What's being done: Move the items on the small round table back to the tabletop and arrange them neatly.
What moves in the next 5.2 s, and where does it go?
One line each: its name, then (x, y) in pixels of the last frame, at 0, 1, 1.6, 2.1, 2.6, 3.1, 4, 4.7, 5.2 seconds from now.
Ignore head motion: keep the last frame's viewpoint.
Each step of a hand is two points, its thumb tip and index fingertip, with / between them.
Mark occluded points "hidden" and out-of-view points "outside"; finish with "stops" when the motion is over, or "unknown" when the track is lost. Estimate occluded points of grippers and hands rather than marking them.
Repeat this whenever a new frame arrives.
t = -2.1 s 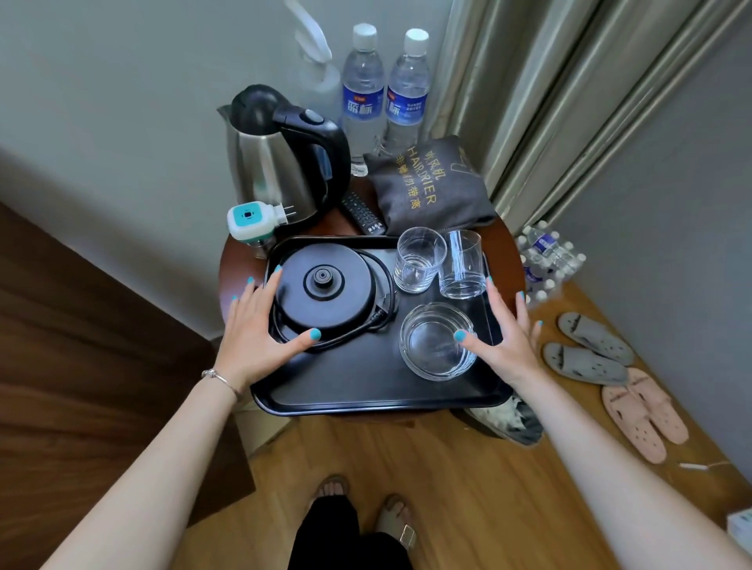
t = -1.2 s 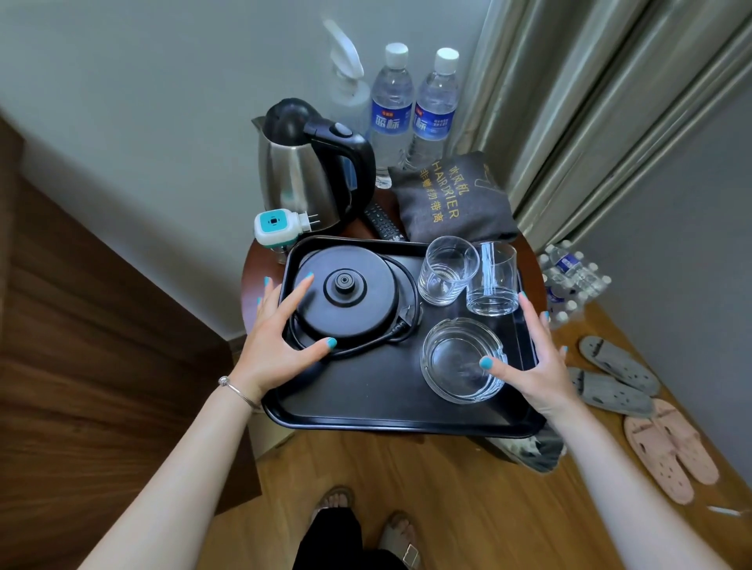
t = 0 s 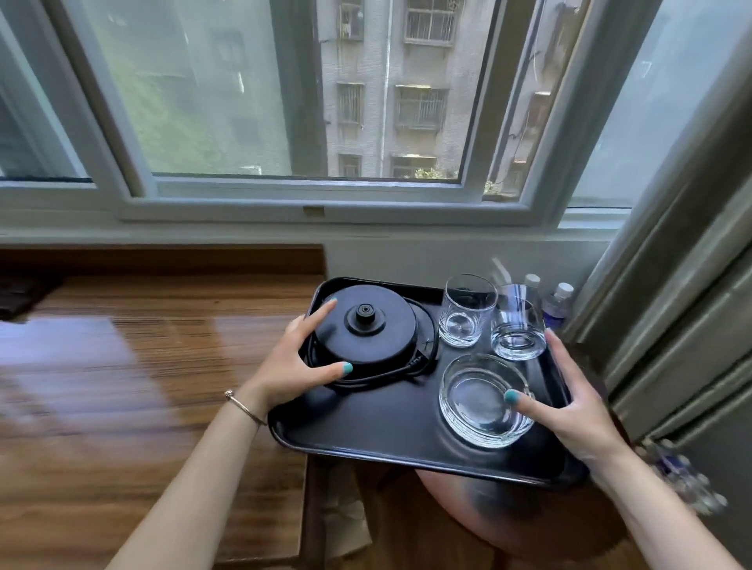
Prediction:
black tray with kettle base and glassware: (425, 382) outside outside outside outside outside outside outside outside
left hand: (347, 368)/(337, 300) outside outside outside outside outside outside outside outside
right hand: (507, 402)/(542, 324) (114, 363)/(147, 274) outside/(23, 251) outside outside outside outside outside outside

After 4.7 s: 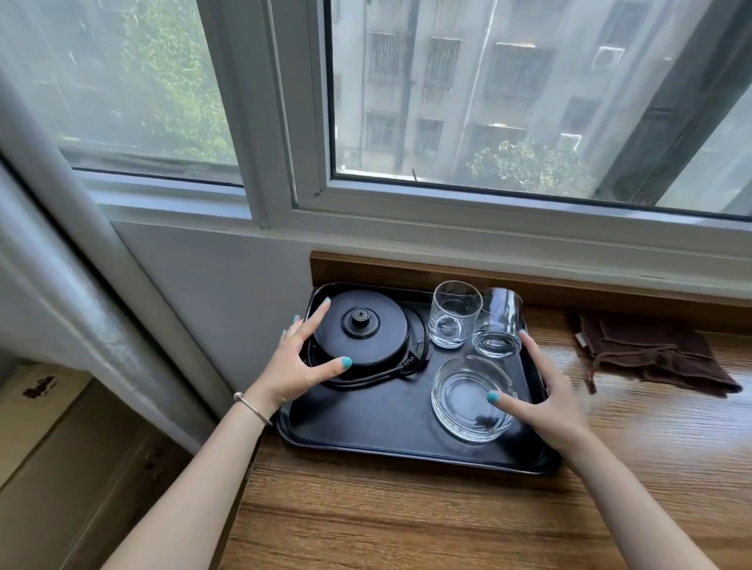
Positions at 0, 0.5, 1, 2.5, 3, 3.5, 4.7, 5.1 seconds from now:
left hand: (348, 362)/(329, 300) (353, 373)/(323, 299) (366, 375)/(369, 315) outside unknown

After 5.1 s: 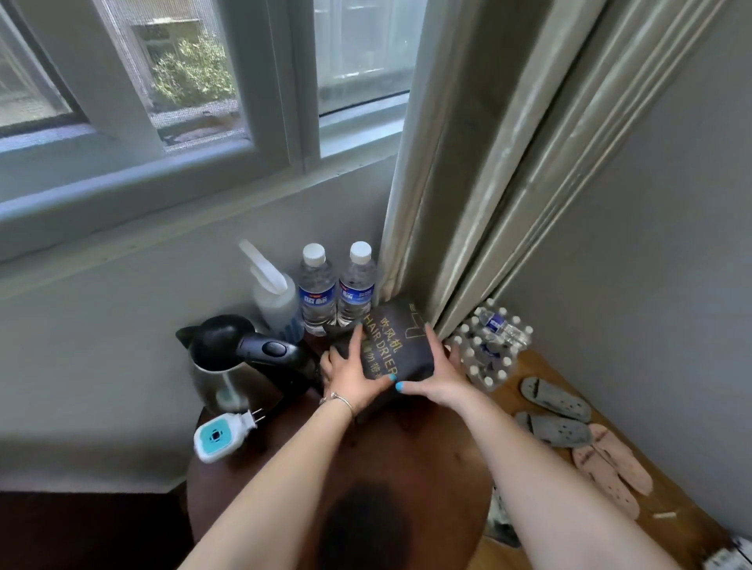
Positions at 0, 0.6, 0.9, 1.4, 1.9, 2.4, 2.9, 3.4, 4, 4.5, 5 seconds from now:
gray hair dryer bag: (388, 347) (390, 347) (398, 350) (422, 356) (382, 400) (102, 521) outside outside outside outside outside
left hand: (395, 376)/(356, 324) (394, 378)/(363, 327) (404, 385)/(375, 331) (440, 406)/(400, 346) (423, 491)/(361, 420) outside unknown
right hand: (396, 388)/(428, 324) (393, 383)/(409, 330) (404, 390)/(420, 335) (436, 408)/(454, 343) (425, 484)/(436, 382) outside/(144, 492) unknown

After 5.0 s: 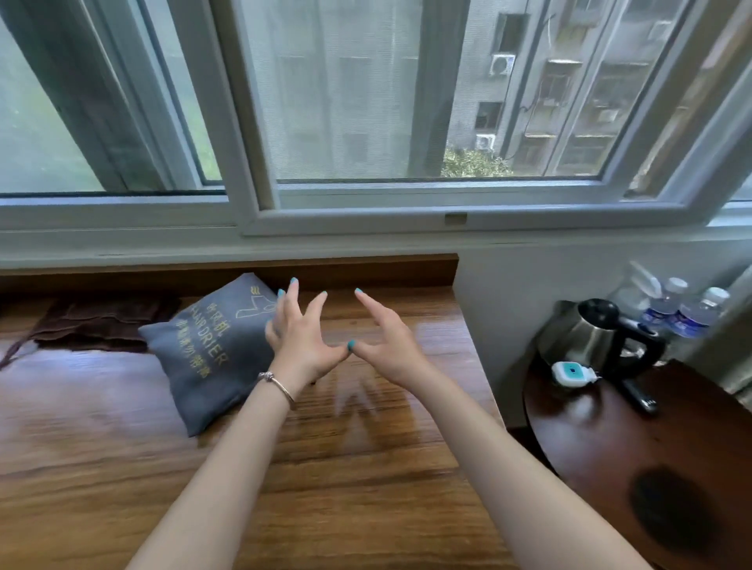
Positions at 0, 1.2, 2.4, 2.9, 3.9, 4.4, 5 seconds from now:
steel electric kettle: (596, 338) (590, 341) (596, 328) (567, 288) (379, 289) stops
white and teal plug-in mosquito repeller: (573, 374) (580, 374) (595, 335) (545, 300) (329, 353) (346, 364) (351, 367)
left hand: (351, 340)/(324, 289) (598, 389)/(584, 354) (610, 352)/(598, 322) (559, 323)/(545, 284) (351, 372)/(323, 331) (367, 381)/(341, 347) (370, 374)/(342, 328)
right hand: (353, 344)/(358, 291) (644, 350)/(649, 321) (652, 329)/(660, 304) (644, 282)/(641, 253) (417, 270)/(422, 240) (413, 268)/(420, 240) (419, 292)/(434, 248)

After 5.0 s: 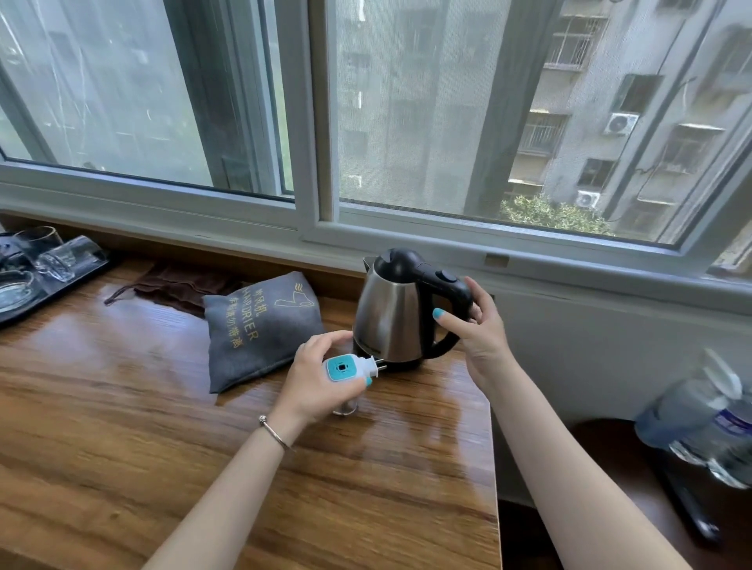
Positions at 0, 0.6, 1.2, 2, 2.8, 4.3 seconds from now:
black remote control: (685, 503) (685, 503) (685, 503) (674, 491) (670, 440) (492, 352)
left hand: (366, 382)/(352, 333) (504, 419)/(509, 378) (700, 487)/(695, 446) (673, 497)/(660, 461) (666, 462)/(663, 431) (474, 346)/(460, 305)
right hand: (432, 318)/(459, 281) (525, 393)/(572, 358) (691, 518)/(707, 488) (688, 527)/(698, 514) (682, 469)/(690, 460) (521, 391)/(522, 361)

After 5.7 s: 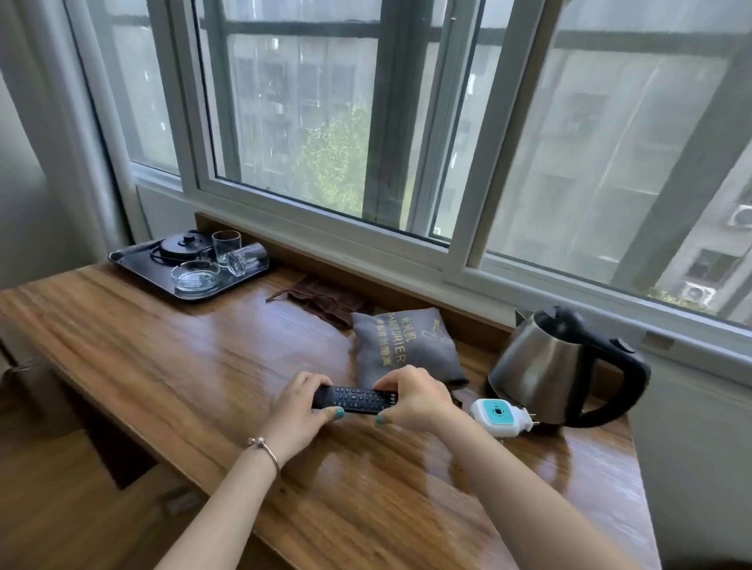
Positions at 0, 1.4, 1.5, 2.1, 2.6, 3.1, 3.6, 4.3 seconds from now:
black remote control: (355, 400) (352, 417) (351, 416) (351, 416) hidden hidden hidden hidden
left hand: (341, 411)/(332, 384) (380, 418)/(384, 383) (393, 416)/(406, 379) (670, 424)/(676, 384) outside outside outside outside
right hand: (376, 416)/(370, 386) (388, 450)/(389, 393) (402, 443)/(402, 389) (657, 461)/(668, 393) outside outside outside outside

